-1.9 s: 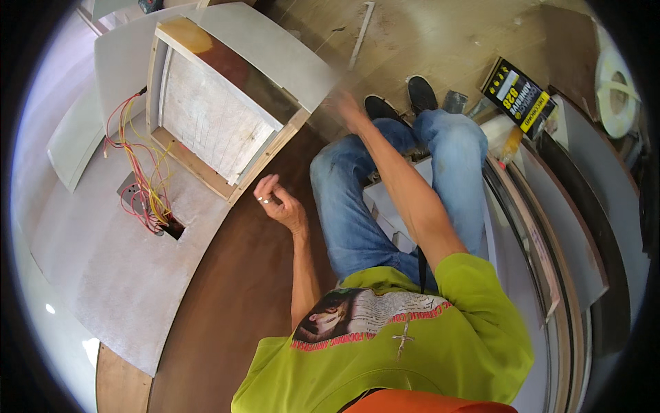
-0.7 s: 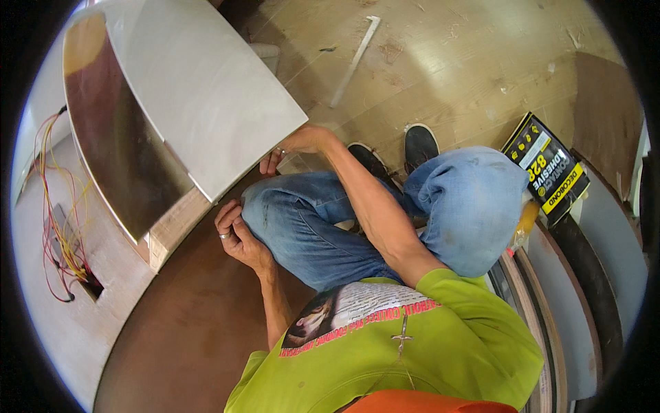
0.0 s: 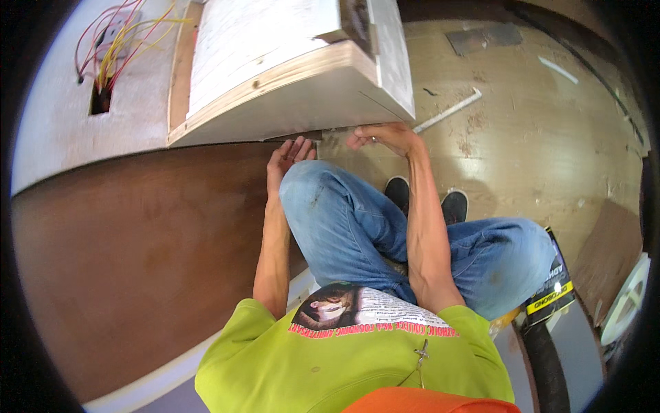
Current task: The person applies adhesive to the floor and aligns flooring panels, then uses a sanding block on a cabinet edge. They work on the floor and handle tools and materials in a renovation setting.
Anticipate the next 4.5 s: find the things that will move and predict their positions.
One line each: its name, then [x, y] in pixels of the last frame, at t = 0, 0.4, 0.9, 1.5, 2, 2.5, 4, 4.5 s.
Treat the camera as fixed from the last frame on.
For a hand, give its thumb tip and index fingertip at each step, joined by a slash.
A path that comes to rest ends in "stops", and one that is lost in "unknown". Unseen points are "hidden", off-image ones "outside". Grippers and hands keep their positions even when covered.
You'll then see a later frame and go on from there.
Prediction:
black and yellow adhesive can: [551, 281] [551, 281] [551, 281] [551, 281] [551, 281] [551, 281] [551, 281] [546, 298]
left hand: [283, 145]/[292, 139] [290, 140]/[301, 132] [290, 135]/[302, 127] [288, 135]/[297, 120] [289, 138]/[296, 123] [279, 135]/[289, 123] unknown
right hand: [357, 133]/[351, 137] [362, 131]/[356, 131] [363, 132]/[356, 119] [367, 119]/[361, 113] [363, 119]/[359, 116] [350, 118]/[347, 115] [547, 108]/[548, 110] [559, 262]/[565, 267]

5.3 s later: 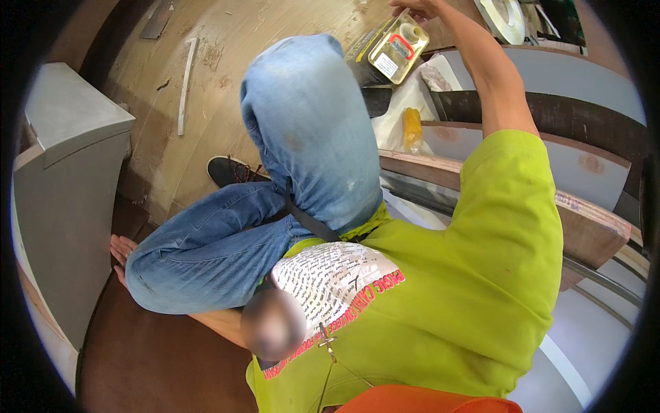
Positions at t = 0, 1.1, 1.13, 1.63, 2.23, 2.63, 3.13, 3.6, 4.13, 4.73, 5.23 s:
dark flat metal scraper: [375, 101] hidden hidden [162, 35] [136, 141] [131, 145] [109, 157] [128, 145] [116, 159] [130, 141] [124, 141]
left hand: [114, 257]/[111, 238] [122, 263]/[116, 244] [122, 270]/[114, 245] [157, 220]/[112, 182] [121, 177]/[116, 159] [114, 178]/[113, 156] [100, 192]/[92, 178] [126, 181]/[112, 171] [121, 194]/[94, 181] [131, 178]/[104, 163] [132, 176]/[108, 164]
right hand: [397, 15]/[405, 21] [361, 128]/[364, 127] [358, 127]/[361, 126] outside [95, 100]/[104, 79] [111, 134]/[123, 112] [91, 133]/[97, 117] [112, 113]/[111, 111] [97, 127]/[104, 134] [112, 73]/[121, 99] [100, 116]/[105, 102]

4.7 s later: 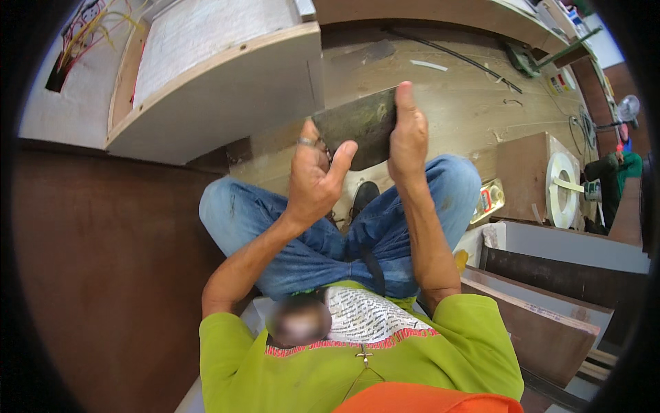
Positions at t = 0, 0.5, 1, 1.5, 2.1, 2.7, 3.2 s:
dark flat metal scraper: [359, 127] [357, 122] [362, 125] [364, 126] [368, 126] [374, 129] [368, 130]
left hand: [353, 143]/[344, 117] [351, 143]/[342, 120] [352, 143]/[344, 122] [361, 145]/[351, 120] [360, 143]/[353, 124] [372, 151]/[362, 121] [362, 145]/[354, 121]
right hand: [395, 91]/[377, 104] [378, 100]/[372, 95] [395, 91]/[378, 99] [391, 95]/[384, 109] [406, 89]/[387, 98] [407, 94]/[394, 103] [404, 95]/[389, 96]

